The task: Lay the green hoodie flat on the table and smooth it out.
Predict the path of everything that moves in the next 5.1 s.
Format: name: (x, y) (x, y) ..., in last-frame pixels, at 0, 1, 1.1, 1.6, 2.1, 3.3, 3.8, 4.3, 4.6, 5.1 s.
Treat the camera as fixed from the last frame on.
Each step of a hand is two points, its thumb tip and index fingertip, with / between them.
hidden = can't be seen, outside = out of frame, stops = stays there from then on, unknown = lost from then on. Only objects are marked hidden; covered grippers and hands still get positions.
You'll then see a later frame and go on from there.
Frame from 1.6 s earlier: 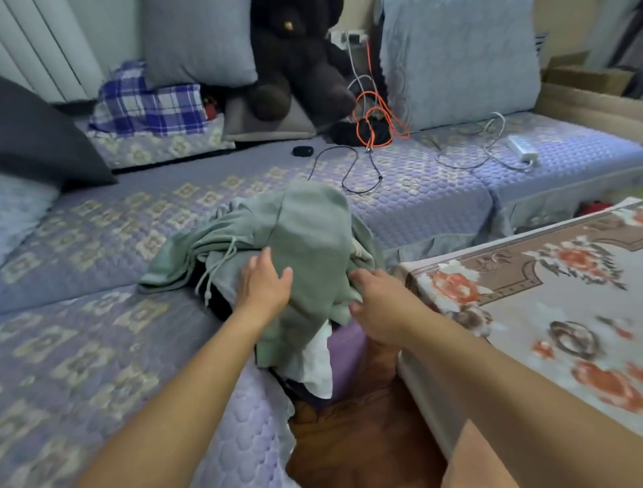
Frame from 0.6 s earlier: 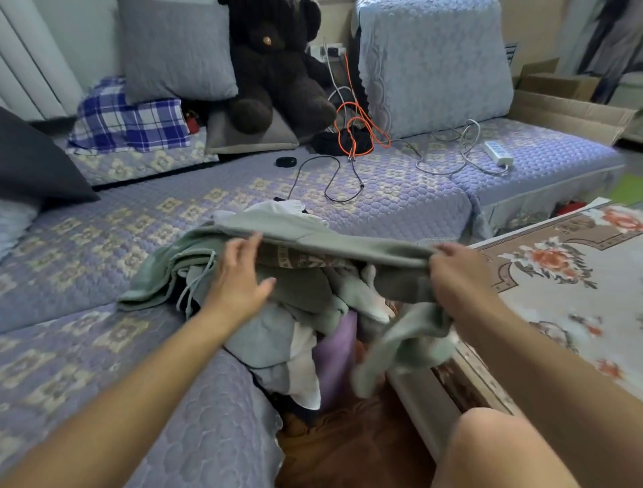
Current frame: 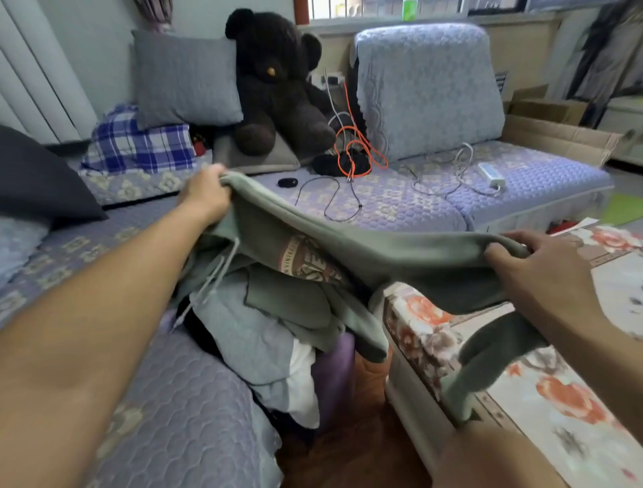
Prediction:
green hoodie: (316, 267) outside outside hidden hidden outside outside outside hidden hidden
left hand: (222, 186)/(230, 186) outside outside unknown

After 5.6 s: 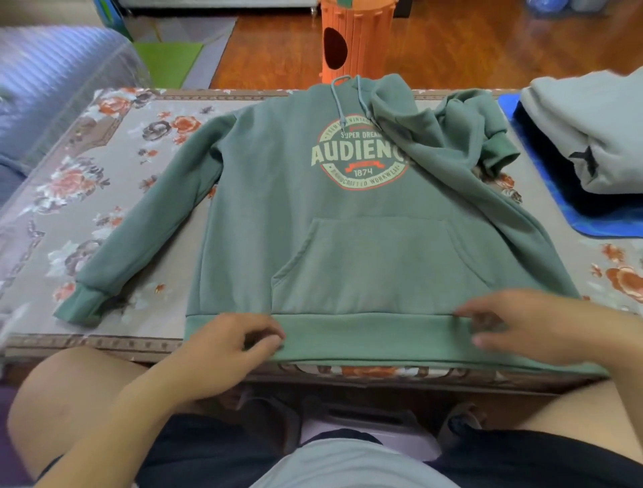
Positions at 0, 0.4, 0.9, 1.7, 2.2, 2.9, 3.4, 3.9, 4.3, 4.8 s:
green hoodie: (367, 209) (363, 203) (313, 184) (265, 173) (336, 191) (357, 200) (360, 188) (359, 197) (360, 199) (381, 199)
left hand: (279, 337)/(282, 344) (98, 279)/(92, 259) (21, 258)/outside outside (123, 181)/(111, 172) (310, 165)/(302, 147) (309, 165)/(301, 147) (308, 165)/(300, 147) (309, 164)/(299, 159) (356, 168)/(344, 152)
right hand: (469, 338)/(449, 316) (307, 223)/(293, 196) (226, 145)/(215, 145) (208, 127)/(210, 98) (348, 129)/(362, 104) (453, 123)/(469, 108) outside outside (637, 87)/outside outside

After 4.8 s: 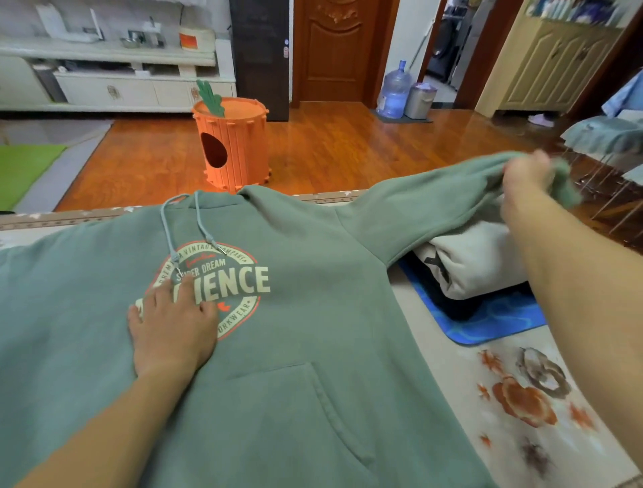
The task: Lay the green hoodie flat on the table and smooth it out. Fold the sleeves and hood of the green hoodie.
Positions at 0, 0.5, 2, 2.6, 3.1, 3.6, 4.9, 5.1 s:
green hoodie: (236, 342) (236, 339) (186, 397) (209, 351) (197, 375) (199, 336) (211, 355) (203, 356)
left hand: (203, 303)/(188, 283) (201, 303)/(186, 281) (63, 361)/(64, 327) (125, 245)/(124, 234) (128, 246)/(118, 275) (96, 43)/(55, 6) (124, 281)/(117, 256) outside
right hand: (515, 167)/(522, 154) (460, 190)/(471, 176) (306, 283)/(302, 260) (249, 186)/(251, 184) (227, 232)/(257, 250) (212, 60)/(228, 26) (216, 250)/(225, 227) (219, 257)/(232, 244)

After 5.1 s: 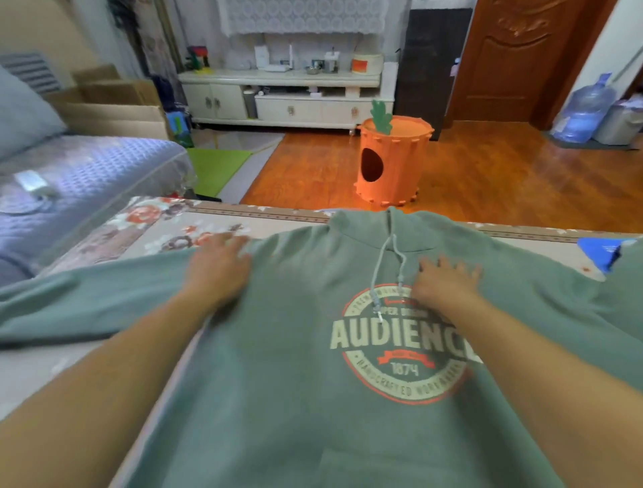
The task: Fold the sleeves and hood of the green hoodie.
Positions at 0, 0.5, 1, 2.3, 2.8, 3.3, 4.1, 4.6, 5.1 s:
green hoodie: (392, 377) (335, 337) (323, 363) (364, 374) (361, 351) (366, 355) (363, 346) (369, 334) (367, 330)
left hand: (246, 255)/(243, 241) outside (97, 269)/(86, 259) (331, 258)/(324, 238) (326, 261)/(320, 236) (327, 261)/(322, 238) (328, 255)/(323, 248) (388, 215)/(382, 206) (363, 217)/(359, 211)
right hand: (417, 278)/(426, 266) (243, 248)/(238, 226) (250, 251)/(254, 227) (455, 262)/(469, 255) (371, 208)/(379, 206) (451, 285)/(438, 256) (417, 222)/(419, 219) (425, 209)/(431, 214) (433, 212)/(436, 215)

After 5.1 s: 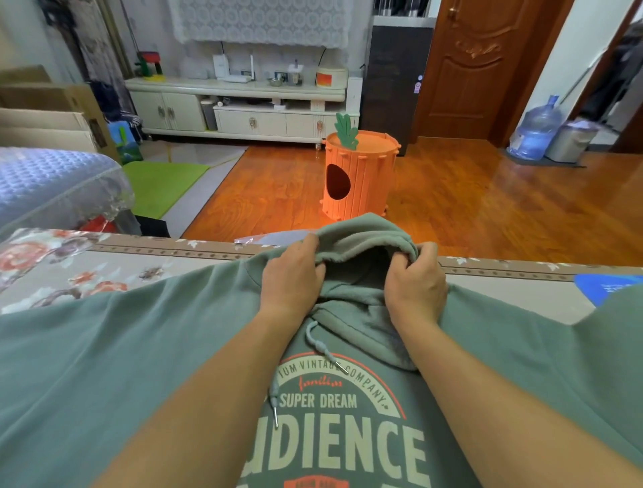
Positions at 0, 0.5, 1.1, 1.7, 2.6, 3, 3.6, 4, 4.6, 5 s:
green hoodie: (327, 423) (331, 398) outside outside (317, 471) (315, 482) (317, 486) (320, 483) (319, 478) (317, 476)
left hand: (320, 258)/(314, 249) (300, 242)/(300, 249) (283, 344)/(297, 281) (272, 459)/(266, 341) (264, 295)/(263, 325) (252, 265)/(271, 299) (259, 343)/(253, 347) (213, 255)/(226, 272) (310, 302)/(313, 274) (239, 327)/(232, 298)
right hand: (407, 251)/(411, 255) (388, 277)/(384, 268) (429, 286)/(427, 247) (439, 439)/(413, 344) (393, 282)/(404, 292) (401, 285)/(403, 282) (414, 306)/(413, 327) (397, 283)/(402, 284) (341, 300)/(343, 272) (396, 328)/(400, 290)

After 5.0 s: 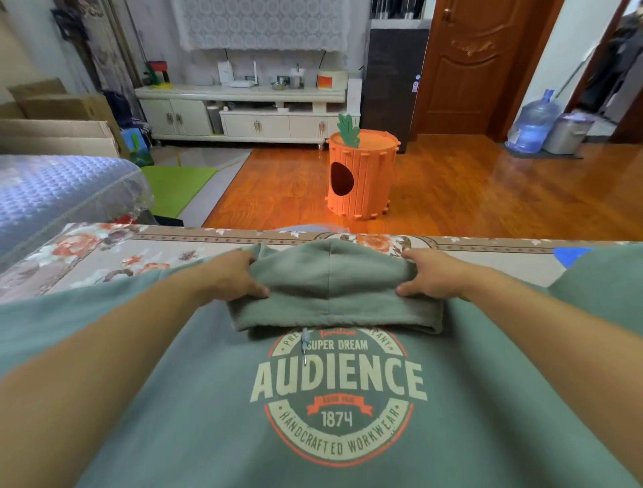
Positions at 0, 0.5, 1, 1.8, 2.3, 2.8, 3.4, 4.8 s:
green hoodie: (338, 408) (337, 410) (338, 432) (338, 414) (337, 415) (340, 419) (335, 417) (371, 459)
left hand: (269, 293)/(261, 272) (246, 271)/(249, 278) (208, 328)/(209, 336) (248, 291)/(250, 274) (332, 307)/(322, 273) (357, 383)/(339, 364) (308, 289)/(291, 267) (408, 370)/(390, 331)
right hand: (399, 291)/(402, 263) (438, 278)/(426, 279) (476, 335)/(469, 334) (430, 296)/(418, 273) (359, 301)/(377, 272) (351, 297)/(365, 267) (366, 281)/(377, 258) outside

